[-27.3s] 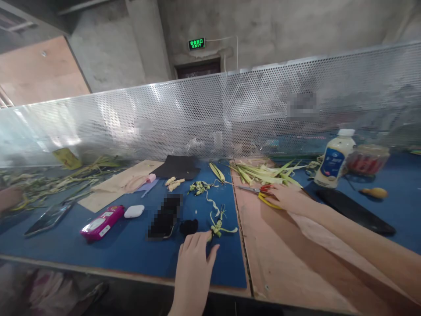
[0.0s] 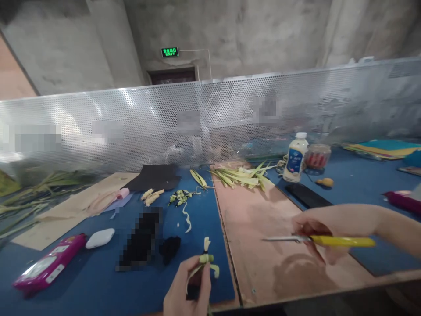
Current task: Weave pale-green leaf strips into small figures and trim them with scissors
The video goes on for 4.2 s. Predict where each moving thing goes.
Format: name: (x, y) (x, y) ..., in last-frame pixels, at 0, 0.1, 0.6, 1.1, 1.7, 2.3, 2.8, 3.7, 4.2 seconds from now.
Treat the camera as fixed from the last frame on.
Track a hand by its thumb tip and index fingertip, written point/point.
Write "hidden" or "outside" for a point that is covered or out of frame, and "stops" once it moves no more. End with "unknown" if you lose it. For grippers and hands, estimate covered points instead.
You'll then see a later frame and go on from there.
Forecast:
red and yellow handled scissors: (316, 240) (335, 246) (293, 224) (286, 222) (276, 219) (274, 211) (272, 264) (281, 284) (279, 285)
woven pale-green leaf figure: hidden (209, 259) (215, 260) (215, 260) (216, 260) (217, 262) (220, 268) (229, 270) (230, 270)
right hand: (323, 258)/(302, 241) (359, 276)/(317, 248) (302, 254)/(289, 235) unknown

